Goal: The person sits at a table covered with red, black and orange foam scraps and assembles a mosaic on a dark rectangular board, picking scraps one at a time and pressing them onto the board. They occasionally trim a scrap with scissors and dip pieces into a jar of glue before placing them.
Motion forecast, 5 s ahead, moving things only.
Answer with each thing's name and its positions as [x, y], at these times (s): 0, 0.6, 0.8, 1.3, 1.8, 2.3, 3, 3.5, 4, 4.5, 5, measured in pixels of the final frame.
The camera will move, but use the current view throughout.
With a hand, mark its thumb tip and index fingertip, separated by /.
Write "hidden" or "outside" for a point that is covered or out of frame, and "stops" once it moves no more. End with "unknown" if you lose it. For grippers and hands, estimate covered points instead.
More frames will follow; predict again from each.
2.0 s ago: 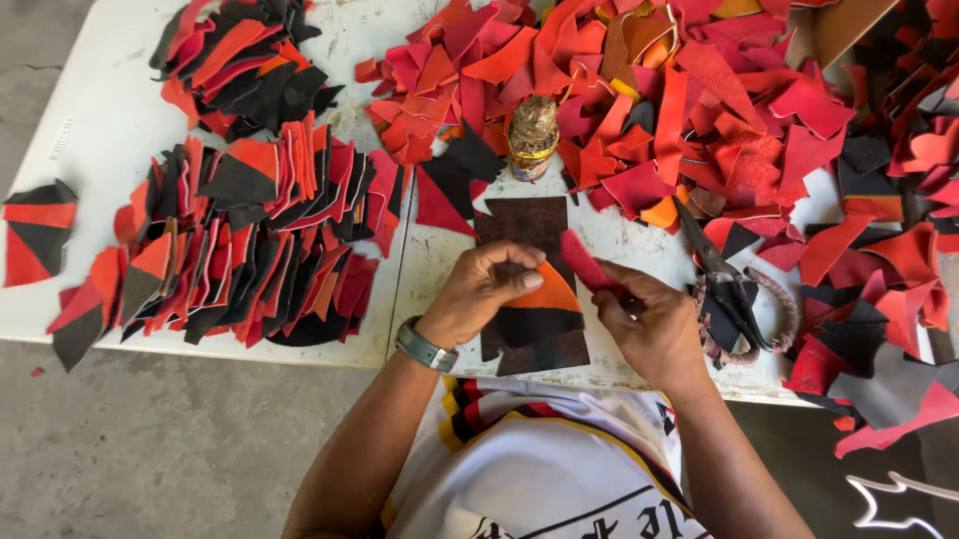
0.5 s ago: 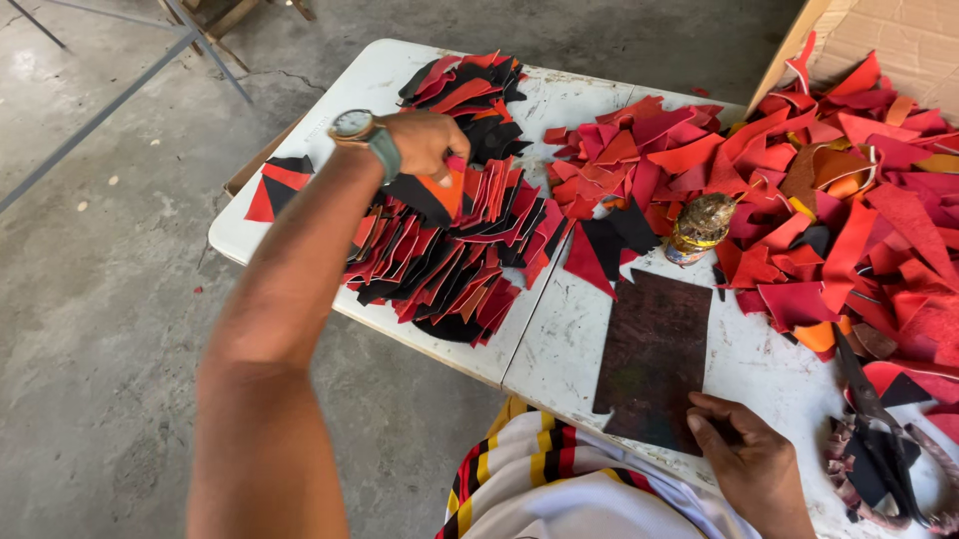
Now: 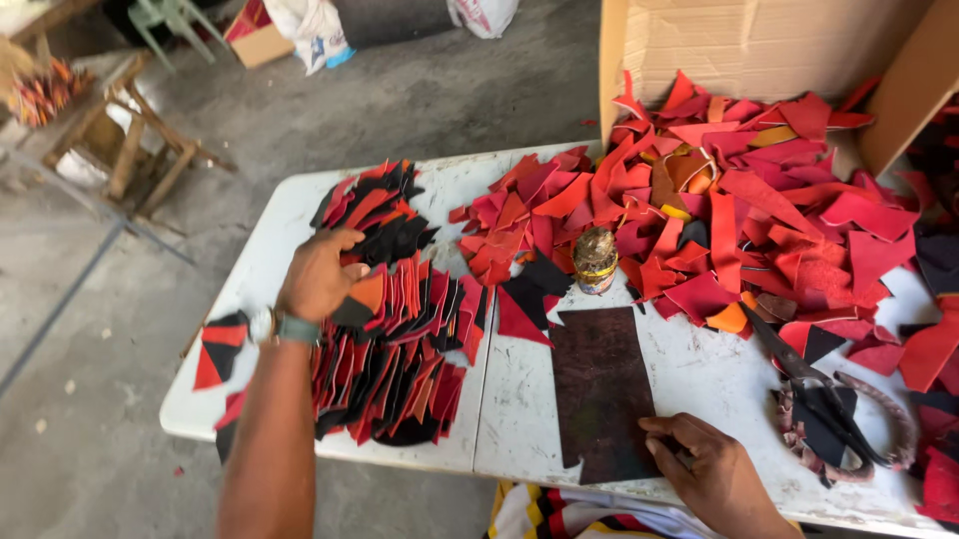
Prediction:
red and black foam piece: [523, 310] [523, 310] [523, 310] [523, 310] [532, 320] [582, 365] [604, 391] [596, 388] [597, 390] [595, 394] [595, 399]
left hand: [375, 269]/[369, 233] [513, 305]/[549, 275] [533, 302]/[561, 281] [508, 295]/[529, 265] [534, 305]/[544, 278] [558, 354]/[558, 338] [584, 373]/[587, 359] [553, 406]/[537, 351] [573, 428]/[549, 376] [572, 438]/[548, 385] [561, 429]/[545, 383]
right hand: [650, 444]/[649, 425] [650, 455]/[645, 428] [646, 450]/[648, 429] [648, 454]/[647, 433] [648, 452]/[646, 432] [646, 456]/[645, 438] [642, 491]/[640, 443] stops

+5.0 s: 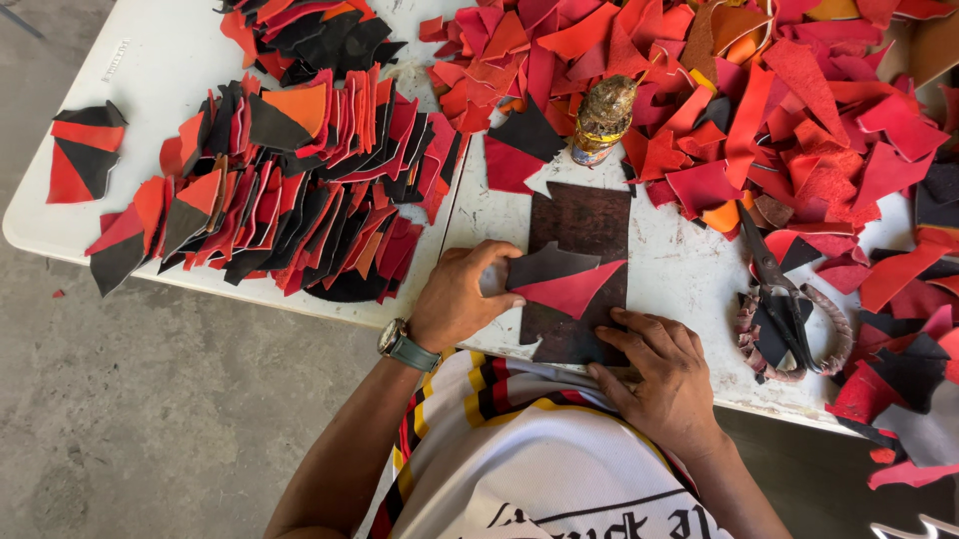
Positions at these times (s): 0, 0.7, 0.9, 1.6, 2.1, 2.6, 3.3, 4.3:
red and black foam piece: [565, 280] [533, 265] [539, 273] [549, 268] [563, 275] stops
scissors with wrapped handles: [776, 290] [776, 290] [776, 290] [776, 290] [776, 290] [776, 290] [778, 290] [773, 339]
left hand: [521, 304]/[514, 256] [519, 242]/[509, 185] [526, 265]/[514, 201] [539, 263]/[529, 215] [580, 261]/[588, 240] [581, 261]/[588, 238] [575, 268]/[582, 242] [475, 244]/[467, 234]
right hand: [595, 369]/[605, 331] [599, 372]/[607, 333] [597, 372]/[607, 334] [604, 377]/[616, 336] [662, 353]/[670, 329] [665, 359]/[672, 342] [783, 350]/[808, 322] [708, 344]/[722, 364]

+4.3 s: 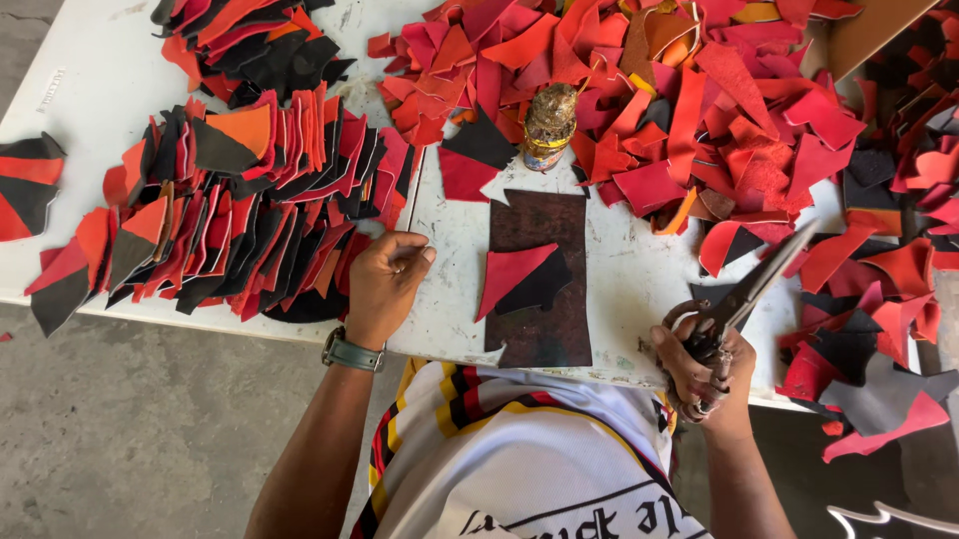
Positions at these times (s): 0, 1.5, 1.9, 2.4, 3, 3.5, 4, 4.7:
red and black foam piece: [523, 280] [535, 222] [536, 219] [532, 218] [529, 215] [544, 271] [529, 270] [510, 276]
scissors with wrapped handles: [722, 322] [728, 296] [727, 295] [728, 294] [728, 291] [713, 291] stops
left hand: [432, 250]/[424, 241] [519, 206]/[506, 191] [522, 203]/[517, 188] [520, 198]/[512, 190] [515, 196]/[508, 188] [530, 249]/[524, 244] [506, 253]/[496, 248] [491, 260]/[480, 250]
right hand: [664, 333]/[678, 350] [660, 316]/[661, 335] [658, 315]/[660, 333] [658, 315]/[659, 330] [669, 320]/[672, 316] [712, 323]/[748, 294] [583, 343]/[586, 330] [583, 342]/[585, 330]

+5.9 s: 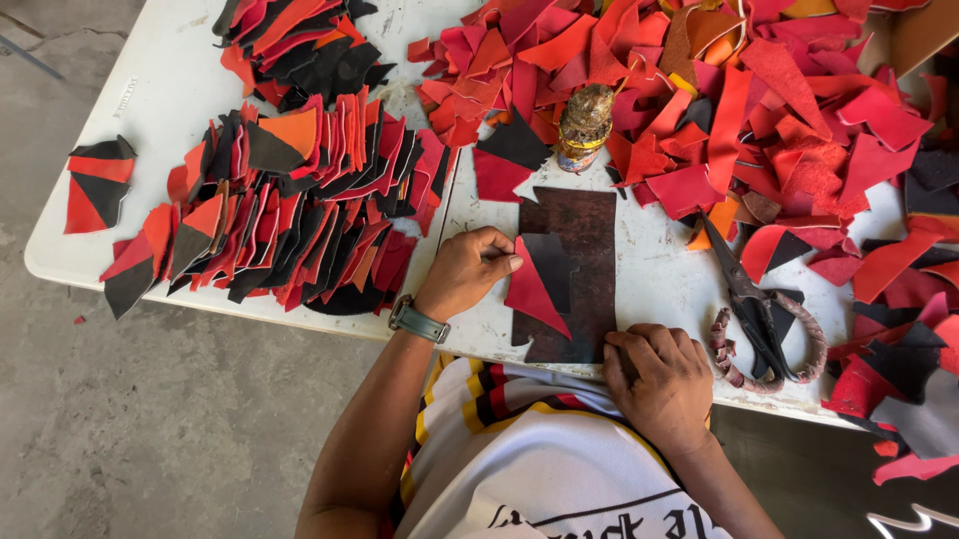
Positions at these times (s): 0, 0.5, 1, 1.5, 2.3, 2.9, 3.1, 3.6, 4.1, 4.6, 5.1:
red and black foam piece: [539, 280] [541, 283] [541, 281] [563, 269] [602, 234] [655, 247] [650, 253] [658, 274] [571, 276] [539, 272] [532, 278]
scissors with wrapped handles: [748, 301] [748, 301] [748, 301] [748, 301] [853, 314] [676, 319] [669, 320] [681, 309] [746, 301] [758, 295] [768, 306]
left hand: [519, 262]/[510, 253] [520, 267]/[510, 256] [519, 266]/[510, 257] [548, 247]/[540, 240] [593, 233]/[621, 217] [653, 236]/[668, 216] [653, 234]/[670, 216] [664, 259]/[681, 246] [573, 266]/[598, 219] [560, 265]/[561, 242] [547, 262]/[554, 247]
right hand: [610, 349]/[613, 337] [609, 350]/[611, 338] [608, 350]/[611, 338] [654, 354]/[651, 341] [741, 344]/[759, 349] [639, 331]/[638, 337] [627, 323]/[635, 352] [641, 307]/[644, 332] [719, 320]/[745, 328] [751, 327]/[790, 304] [600, 371]/[605, 330]

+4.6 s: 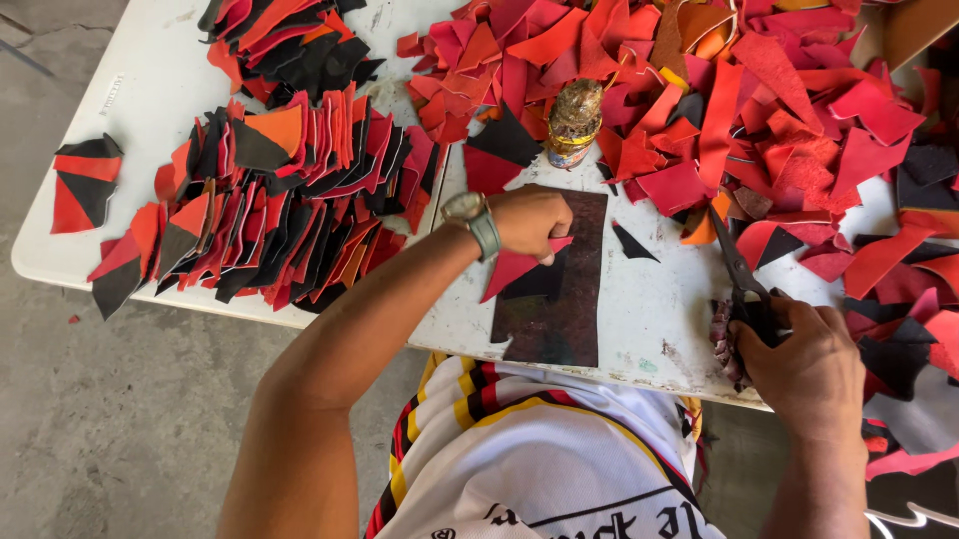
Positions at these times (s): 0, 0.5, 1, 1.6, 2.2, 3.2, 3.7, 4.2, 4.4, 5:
red and black foam piece: [526, 269] [520, 276] [508, 273] [505, 263] [505, 263] [505, 263] [505, 263] [519, 253] [518, 254] [566, 288]
glue jar: [569, 144] [569, 144] [569, 144] [569, 144] [611, 245] [637, 153] [614, 187] [600, 194] [600, 191] [614, 192]
glue-crusted jar lid: [577, 108] [577, 108] [577, 108] [577, 108] [637, 238] [658, 325] stops
dark rectangular board: [550, 280] [548, 285] [536, 277] [532, 265] [542, 270] stops
left hand: [548, 262]/[550, 239] [535, 259]/[542, 244] [520, 253]/[526, 236] [524, 217]/[515, 194] [606, 273]/[612, 215] [646, 191]/[647, 129] [545, 191]/[536, 141] [528, 278]/[511, 231] [533, 267]/[521, 230] [579, 277]/[577, 277]
right hand: [738, 324]/[777, 301] [586, 369]/[590, 328] [566, 364]/[581, 310] [570, 342]/[580, 305] [627, 346]/[726, 261] [632, 342]/[666, 268] [605, 217]/[607, 174] [597, 229]/[608, 179] [596, 228]/[617, 184] [752, 316]/[676, 255]

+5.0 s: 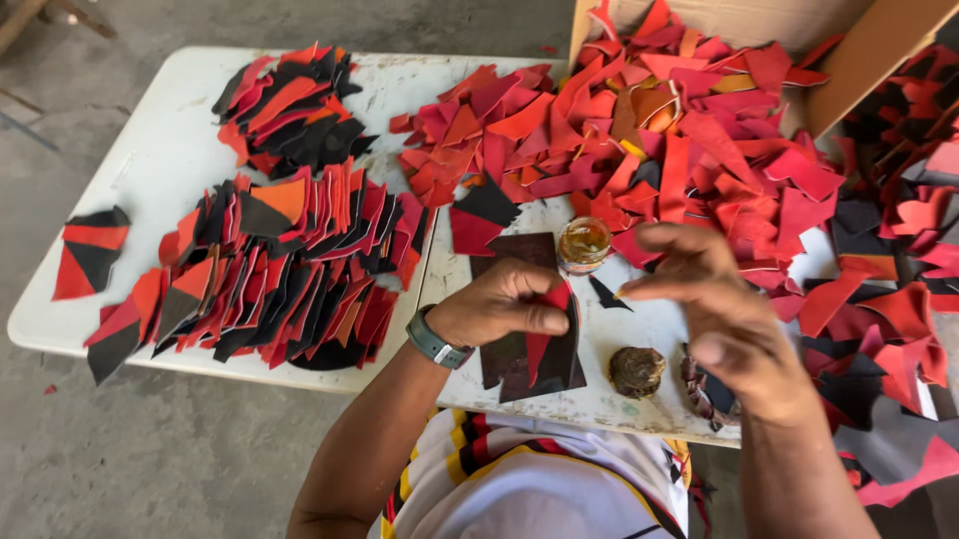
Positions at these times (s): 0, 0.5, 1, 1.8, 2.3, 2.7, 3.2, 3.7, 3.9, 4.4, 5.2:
red and black foam piece: [548, 335] [575, 352] [565, 349] [553, 341] [548, 335] [544, 327] [544, 361] [549, 365] [536, 340] [485, 324] [485, 312]
left hand: [560, 325]/[558, 325] [589, 352]/[577, 347] [579, 341]/[572, 335] [569, 339]/[571, 322] [566, 325]/[563, 308] [548, 310]/[552, 296] [566, 349]/[569, 344] [567, 350]/[578, 341] [556, 321]/[556, 318] [503, 314]/[500, 311] [497, 301]/[494, 285]
right hand: [706, 351]/[640, 301] [660, 386]/[626, 316] [637, 391]/[613, 322] [642, 402]/[602, 331] [613, 411]/[610, 334] [602, 448]/[587, 377] [611, 423]/[592, 354] [618, 404]/[592, 327] [601, 431]/[583, 364] [596, 438]/[587, 397] [543, 437]/[551, 360]

